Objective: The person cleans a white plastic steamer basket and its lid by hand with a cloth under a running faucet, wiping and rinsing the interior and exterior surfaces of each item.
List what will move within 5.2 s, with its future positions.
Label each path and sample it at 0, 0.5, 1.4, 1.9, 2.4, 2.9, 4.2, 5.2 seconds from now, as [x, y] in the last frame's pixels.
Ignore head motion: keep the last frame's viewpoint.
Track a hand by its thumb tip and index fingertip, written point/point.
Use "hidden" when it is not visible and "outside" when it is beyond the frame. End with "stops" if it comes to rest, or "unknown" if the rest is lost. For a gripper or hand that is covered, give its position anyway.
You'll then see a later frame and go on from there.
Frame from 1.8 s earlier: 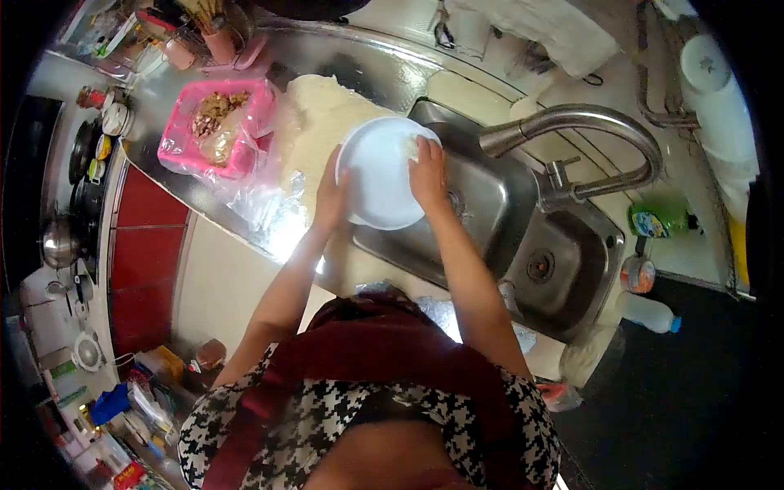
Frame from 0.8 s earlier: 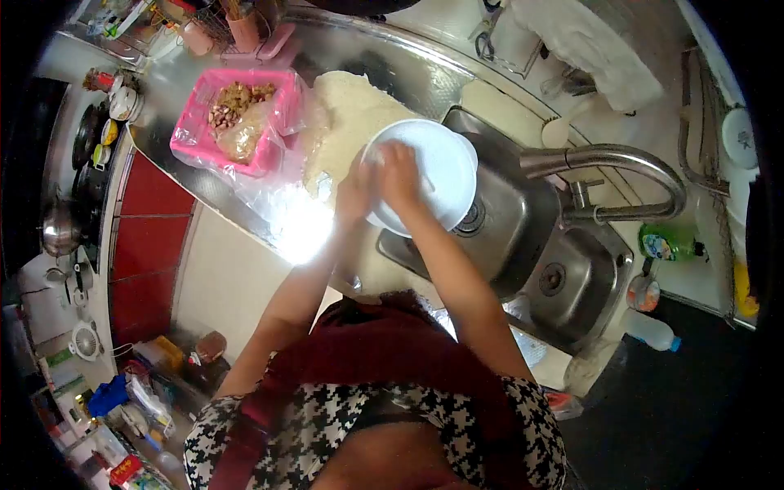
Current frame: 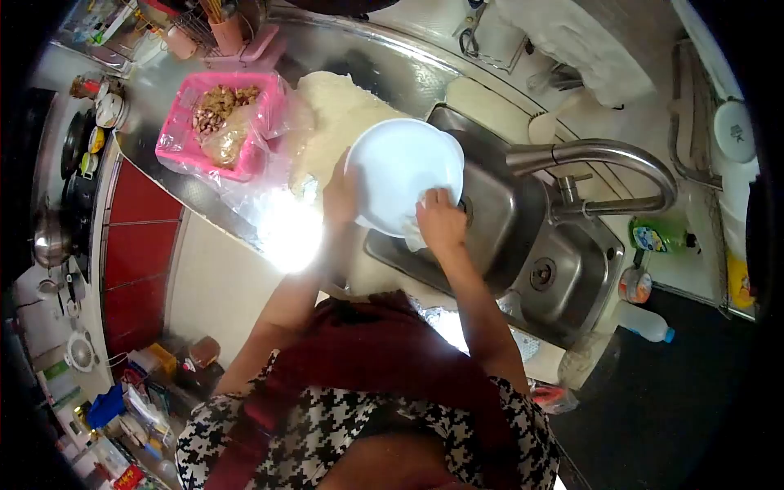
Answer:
white plastic lid: [403, 176] [399, 188] [395, 208] [368, 213] [384, 218] [374, 222] [438, 261] [501, 265]
white dishcloth: [420, 227] [429, 140] [419, 150] [366, 219] [353, 210] [354, 217] [379, 241] [446, 266]
left hand: [353, 167]/[347, 150] [359, 175]/[348, 150] [356, 171]/[346, 150] [346, 167]/[342, 148] [354, 165]/[352, 150] [352, 159]/[363, 159] [379, 172]/[370, 172] [442, 225]/[448, 222]
right hand: [427, 202]/[436, 195] [432, 117]/[437, 120] [423, 159]/[428, 145] [366, 233]/[370, 210] [350, 220]/[350, 204] [354, 235]/[359, 214] [382, 251]/[380, 223] [446, 277]/[450, 253]

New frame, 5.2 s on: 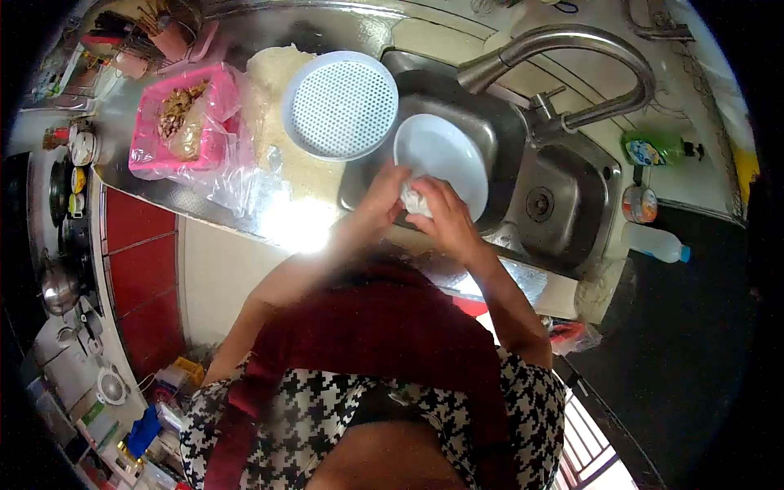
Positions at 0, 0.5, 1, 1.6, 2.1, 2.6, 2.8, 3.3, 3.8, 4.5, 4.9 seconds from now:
white plastic lid: [441, 164] [455, 159] [481, 145] [487, 185] [438, 174] [486, 187] [459, 175] [469, 161] stops
white perforated steamer basket: [342, 107] [342, 107] [342, 107] [342, 107] [342, 107] [342, 107] [342, 107] [342, 107] [383, 117] [467, 172] [442, 167]
white dishcloth: [415, 200] [483, 132] [471, 198] [521, 124] [437, 168] [495, 194] [508, 201] [481, 183] [438, 150] [406, 185] [403, 186]
left hand: [405, 160]/[415, 159] [417, 177]/[401, 161] [428, 159]/[430, 155] [468, 223]/[474, 236] [453, 202]/[470, 212] [440, 192]/[429, 191] [424, 192]/[415, 195] [378, 150]/[389, 159] [382, 171]/[389, 163] [413, 202]/[411, 187] [399, 199]/[395, 184]
right hand: [418, 212]/[414, 184] [477, 139]/[483, 131] [468, 204]/[473, 192] [526, 127]/[530, 113] [426, 181]/[427, 157] [500, 187]/[486, 171] [524, 187]/[519, 183] [503, 162]/[482, 155] [443, 156]/[451, 124] [416, 191]/[406, 183] [476, 156]/[477, 152]

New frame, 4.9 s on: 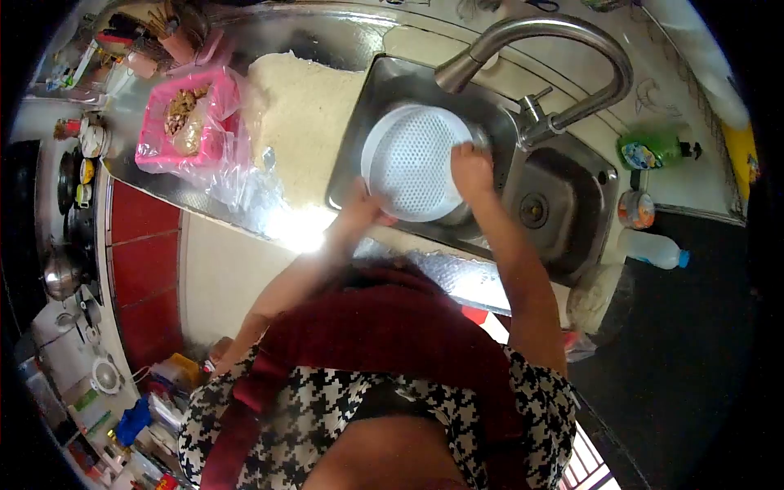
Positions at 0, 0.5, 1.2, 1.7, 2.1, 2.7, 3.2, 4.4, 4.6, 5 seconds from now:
white perforated steamer basket: [418, 163] [414, 149] [377, 171] [393, 172] [397, 171] [394, 170] [388, 168] [394, 199] stops
white dishcloth: [385, 185] [382, 187] [424, 141] hidden hidden hidden hidden hidden [387, 191] [375, 164]
left hand: [381, 197]/[379, 184] [371, 177]/[372, 179] [342, 201]/[332, 192] [361, 196]/[351, 179] [360, 197]/[345, 181] [351, 193]/[338, 174] [349, 191]/[338, 177] [344, 173]/[351, 160] [351, 177]/[359, 167] [345, 176]/[354, 169]
right hand: [461, 158]/[462, 154] [385, 182]/[385, 175] [417, 160]/[418, 152] [428, 197]/[431, 191] [439, 175]/[439, 174] [418, 200]/[418, 196] [408, 205]/[408, 203] [348, 201]/[344, 194] [388, 162]/[387, 156] [373, 173]/[379, 154]

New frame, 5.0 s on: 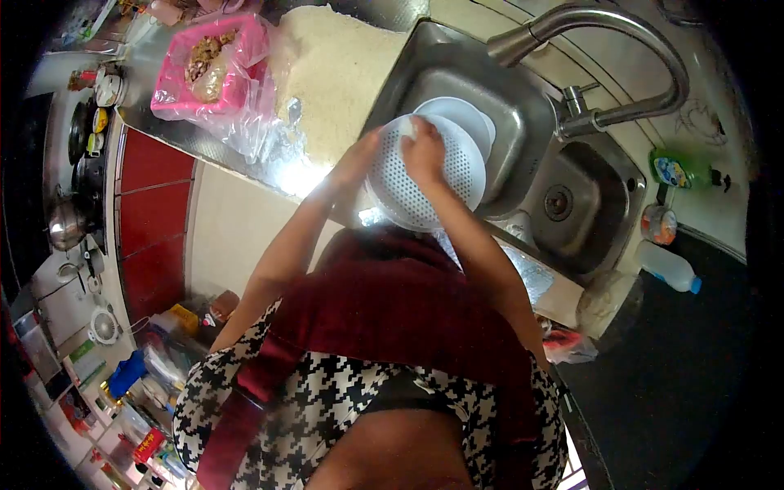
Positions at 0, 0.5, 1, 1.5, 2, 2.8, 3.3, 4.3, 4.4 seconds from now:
white perforated steamer basket: [425, 173] [429, 177] [431, 174] [464, 152] [453, 140] [458, 134] [457, 124] [469, 147] [460, 139]
white dishcloth: [409, 129] [400, 136] [467, 146] [479, 130] [493, 114] [522, 129] [541, 141] [477, 85] [482, 91]
left hand: [377, 137]/[385, 131] [385, 149]/[389, 137] [385, 156]/[387, 133] [411, 125]/[416, 108] [409, 113]/[410, 90] [415, 115]/[416, 87] [407, 109]/[403, 80] [416, 115]/[418, 95] [409, 119]/[410, 93]
right hand: [406, 138]/[414, 119] [411, 130]/[407, 121] [479, 147]/[484, 137] [414, 135]/[414, 123] [491, 137]/[487, 128] [486, 160]/[482, 154] [556, 138]/[558, 123] [465, 109]/[458, 95] [492, 115]/[489, 104]

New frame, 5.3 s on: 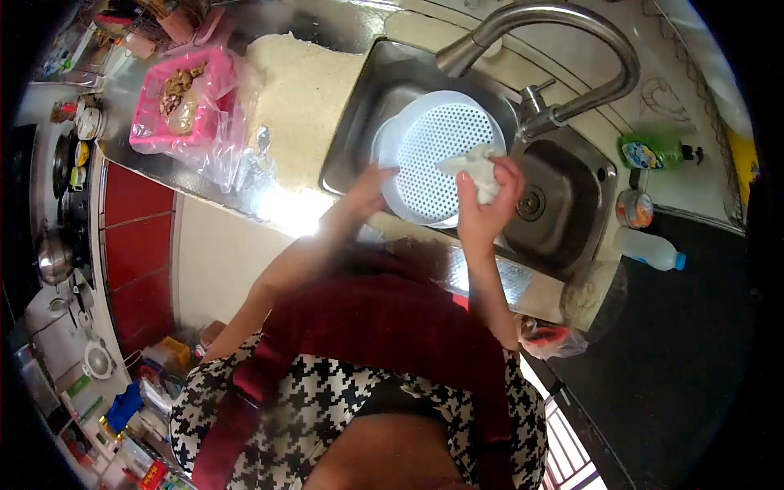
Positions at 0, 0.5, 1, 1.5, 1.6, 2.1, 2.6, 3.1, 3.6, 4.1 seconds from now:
white perforated steamer basket: [443, 159] [426, 170] [421, 224] [433, 163] [436, 154] [436, 151] [432, 146] [420, 139] [410, 101] [393, 129]
white dishcloth: [475, 169] [433, 183] [476, 133] [491, 128] [489, 125] [488, 125] [503, 140] [494, 152] [430, 140] [456, 147]
left hand: [398, 165]/[403, 157] [399, 167]/[392, 167] [438, 190]/[441, 178] [413, 131]/[424, 150] [424, 144]/[414, 151] [399, 129]/[392, 151] [375, 124]/[381, 140] [348, 134]/[383, 127] [360, 126]/[391, 118] [330, 144]/[348, 134]
right hand: [462, 177]/[488, 169] [423, 189]/[439, 165] [470, 130]/[470, 118] [490, 119]/[491, 111] [485, 117]/[492, 112] [478, 130]/[490, 122] [491, 126]/[493, 113] [490, 149]/[471, 136] [417, 144]/[446, 129] [445, 147]/[457, 136]

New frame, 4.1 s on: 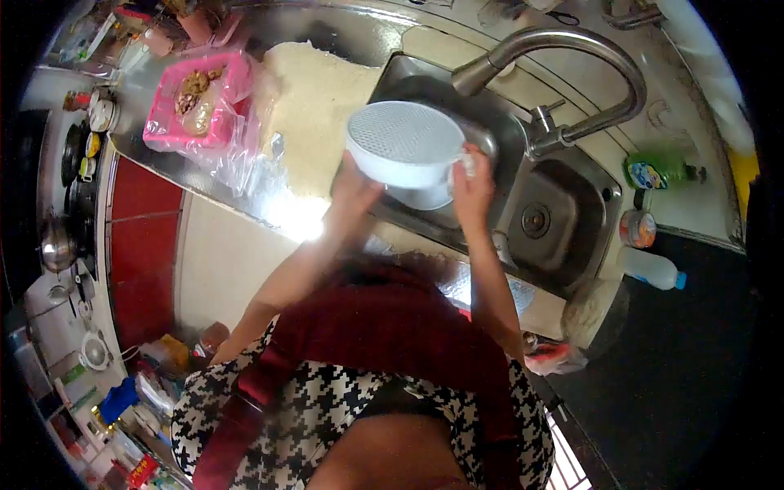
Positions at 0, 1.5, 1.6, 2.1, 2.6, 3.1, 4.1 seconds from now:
white perforated steamer basket: [405, 143] [386, 180] stops
white dishcloth: [467, 164] [399, 158] [431, 164] [383, 165] [327, 169] hidden hidden
left hand: [344, 155]/[362, 146] [332, 161]/[352, 165] [327, 165]/[354, 165] [330, 166]/[345, 171] [325, 170]/[344, 166] [330, 163]/[353, 166] [322, 167]/[342, 166]
right hand: [457, 164]/[468, 154] [392, 170]/[396, 152] [424, 171]/[431, 155] [384, 227]/[378, 213] [327, 178]/[327, 156] [427, 190]/[436, 171] [332, 199]/[324, 180]

